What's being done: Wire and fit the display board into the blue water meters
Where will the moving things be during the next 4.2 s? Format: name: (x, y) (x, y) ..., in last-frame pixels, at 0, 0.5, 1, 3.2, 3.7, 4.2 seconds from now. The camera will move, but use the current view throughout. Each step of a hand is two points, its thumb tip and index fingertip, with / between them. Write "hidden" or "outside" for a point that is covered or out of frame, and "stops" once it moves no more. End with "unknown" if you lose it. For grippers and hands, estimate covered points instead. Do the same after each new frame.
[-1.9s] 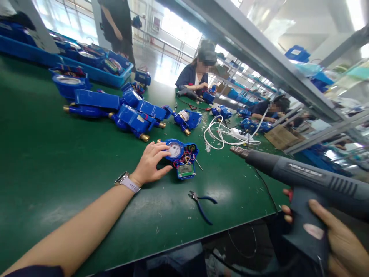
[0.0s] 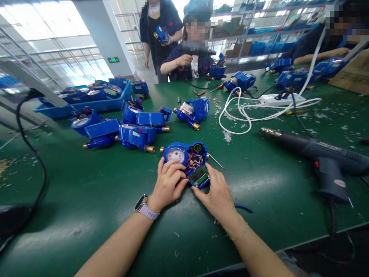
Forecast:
blue water meter: (183, 156) (183, 156) (183, 155) (178, 171) stops
display board in blue housing: (199, 177) (198, 179) (199, 178) (191, 200) (184, 211) (177, 222)
blue-handled cutting pliers: (241, 209) (241, 209) (241, 209) hidden hidden (232, 207)
left hand: (186, 178)/(185, 180) (183, 178)/(185, 175) (184, 175)/(185, 178) (180, 236)/(201, 201) unknown

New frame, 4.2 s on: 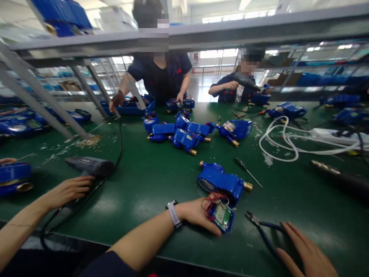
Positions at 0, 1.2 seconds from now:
blue-handled cutting pliers: (268, 233) (257, 235)
left hand: (225, 248)/(231, 220) (224, 235)/(228, 200)
right hand: (279, 250)/(281, 225) (251, 253)/(242, 232)

